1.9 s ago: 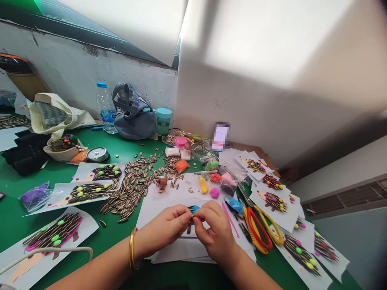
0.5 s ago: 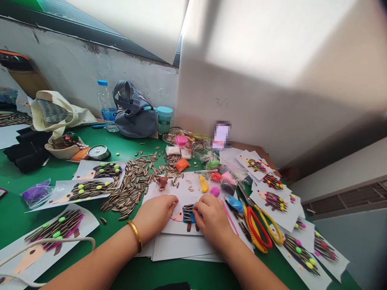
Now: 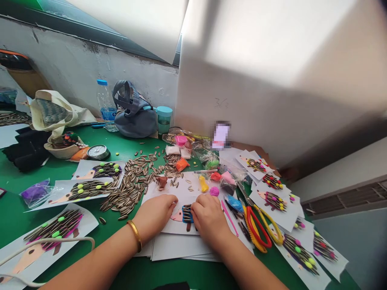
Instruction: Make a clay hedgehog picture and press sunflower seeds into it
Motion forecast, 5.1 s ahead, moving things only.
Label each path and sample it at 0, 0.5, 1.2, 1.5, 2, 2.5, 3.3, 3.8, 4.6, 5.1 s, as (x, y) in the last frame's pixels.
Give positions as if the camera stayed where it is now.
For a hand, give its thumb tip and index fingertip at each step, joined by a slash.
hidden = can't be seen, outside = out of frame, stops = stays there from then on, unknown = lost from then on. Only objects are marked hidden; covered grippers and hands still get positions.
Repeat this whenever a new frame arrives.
handful of sunflower seeds: hidden (171, 211) (177, 222) hidden hidden hidden hidden (174, 216) (174, 219) (167, 205)
sunflower seed: hidden hidden hidden (190, 212) (201, 202) (192, 214) hidden hidden hidden hidden
sunflower seed: hidden hidden hidden hidden hidden hidden hidden hidden (202, 210) (195, 218)
left hand: (173, 204)/(177, 205) (181, 193)/(186, 200) (190, 203)/(190, 216) (195, 209)/(188, 219) (182, 192)/(178, 197) (181, 191)/(177, 195) (181, 192)/(179, 197) (182, 193)/(190, 208) (186, 200)/(190, 209) (176, 190)/(179, 195)
right hand: (193, 209)/(194, 212) (197, 209)/(192, 211) (190, 220)/(183, 219) (195, 215)/(189, 214) (204, 209)/(197, 203) (198, 216)/(194, 217) (195, 215)/(193, 218) (191, 220)/(184, 214) (206, 211)/(202, 212) (202, 218)/(197, 220)

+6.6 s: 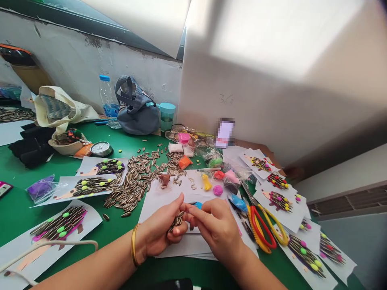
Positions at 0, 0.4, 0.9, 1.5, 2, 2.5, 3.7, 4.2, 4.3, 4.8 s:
handful of sunflower seeds: (177, 221) (182, 235) (164, 199) (167, 198) (168, 199) (172, 208) (168, 203) (169, 203) (169, 204) (177, 217)
sunflower seed: hidden hidden hidden hidden hidden (201, 197) (198, 205) (197, 206) (196, 206) hidden
left hand: (187, 194)/(192, 212) (195, 202)/(197, 229) (169, 182)/(175, 187) (171, 184)/(177, 188) (173, 186)/(177, 189) (173, 187)/(181, 190) (168, 183)/(177, 186) (169, 183)/(177, 186) (169, 183)/(178, 187) (178, 189)/(193, 194)
right hand: (198, 216)/(190, 211) (192, 225)/(190, 227) (207, 203)/(204, 205) (203, 202)/(198, 202) (203, 203)/(197, 204) (206, 201)/(199, 197) (205, 205)/(200, 207) (203, 206)/(198, 208) (202, 206)/(197, 208) (194, 211)/(188, 205)

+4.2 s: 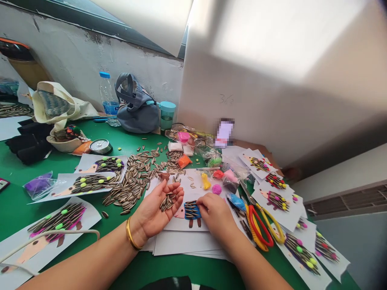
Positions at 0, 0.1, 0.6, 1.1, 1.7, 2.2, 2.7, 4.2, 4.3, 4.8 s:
handful of sunflower seeds: (167, 201) (168, 202) (176, 215) (170, 206) (167, 201) (168, 202) (175, 214) (167, 203) (167, 203) (177, 219)
sunflower seed: hidden hidden (186, 208) (207, 197) (197, 207) (196, 207) hidden hidden hidden hidden
sunflower seed: hidden hidden hidden hidden hidden hidden (184, 208) (198, 211) (198, 211) hidden
left hand: (168, 181)/(176, 185) (168, 181)/(177, 185) (178, 188)/(192, 193) (170, 181)/(184, 187) (167, 179)/(177, 183) (167, 180)/(177, 184) (176, 186)/(191, 192) (167, 178)/(181, 183) (167, 178)/(181, 183) (178, 188)/(195, 196)
right hand: (201, 205)/(196, 206) (201, 204)/(196, 206) (193, 209)/(187, 203) (210, 201)/(205, 199) (201, 207)/(198, 209) (201, 208)/(196, 209) (194, 209)/(188, 205) (202, 210)/(201, 213) (202, 211)/(201, 213) (190, 216)/(183, 210)

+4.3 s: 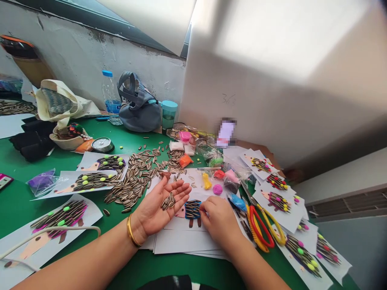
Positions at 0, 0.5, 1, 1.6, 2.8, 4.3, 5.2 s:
handful of sunflower seeds: (168, 201) (178, 218) (178, 221) (166, 201) (174, 210) hidden hidden
sunflower seed: hidden (182, 211) (198, 207) (203, 213) hidden hidden hidden
sunflower seed: hidden hidden hidden hidden hidden (206, 206) (201, 215)
left hand: (169, 177)/(182, 182) (180, 187)/(197, 195) (196, 203)/(193, 210) (177, 186)/(178, 188) (177, 183)/(190, 189) (193, 198)/(188, 205) (183, 189)/(179, 192)
right hand: (203, 210)/(202, 213) (191, 215)/(184, 209) (204, 209)/(198, 208) (209, 212)/(208, 217) (200, 211)/(193, 206) (211, 208)/(210, 212) (205, 213)/(206, 218)

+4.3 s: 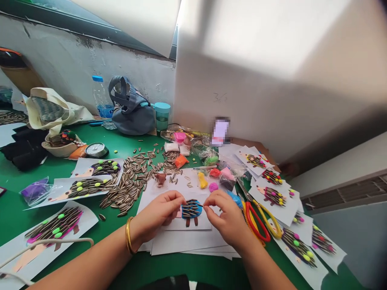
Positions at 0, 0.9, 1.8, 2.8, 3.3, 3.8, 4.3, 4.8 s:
handful of sunflower seeds: hidden hidden (170, 209) (162, 204) (161, 204) (159, 200) stops
sunflower seed: (201, 205) (197, 214) hidden hidden hidden hidden hidden hidden
sunflower seed: hidden hidden (192, 210) (208, 195) (203, 200) (201, 200) stops
left hand: (187, 198)/(183, 205) (178, 189)/(174, 193) (171, 185)/(182, 189) (165, 185)/(171, 185) (164, 186)/(169, 185) (161, 183)/(166, 182) stops
right hand: (206, 207)/(205, 211) (201, 212)/(202, 217) (198, 211)/(194, 206) (211, 195)/(206, 194) (206, 200)/(204, 203) (206, 203)/(201, 201) stops

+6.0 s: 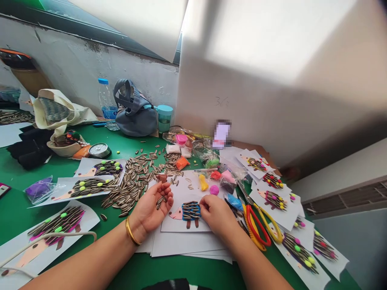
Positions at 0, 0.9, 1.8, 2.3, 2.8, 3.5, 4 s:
handful of sunflower seeds: (160, 202) (171, 211) hidden hidden hidden hidden hidden
sunflower seed: hidden (191, 208) (196, 212) (194, 211) (205, 209) (200, 208) (199, 209)
left hand: (163, 185)/(167, 184) (168, 185)/(182, 186) (197, 210)/(189, 219) (195, 208)/(191, 215) (179, 189)/(179, 193) (180, 190)/(179, 195) (182, 191)/(180, 196)
right hand: (204, 205)/(200, 208) (196, 212)/(189, 210) (198, 217)/(193, 212) (202, 215)/(192, 208) (212, 209)/(205, 210) (205, 208)/(200, 210) (204, 208)/(199, 210)

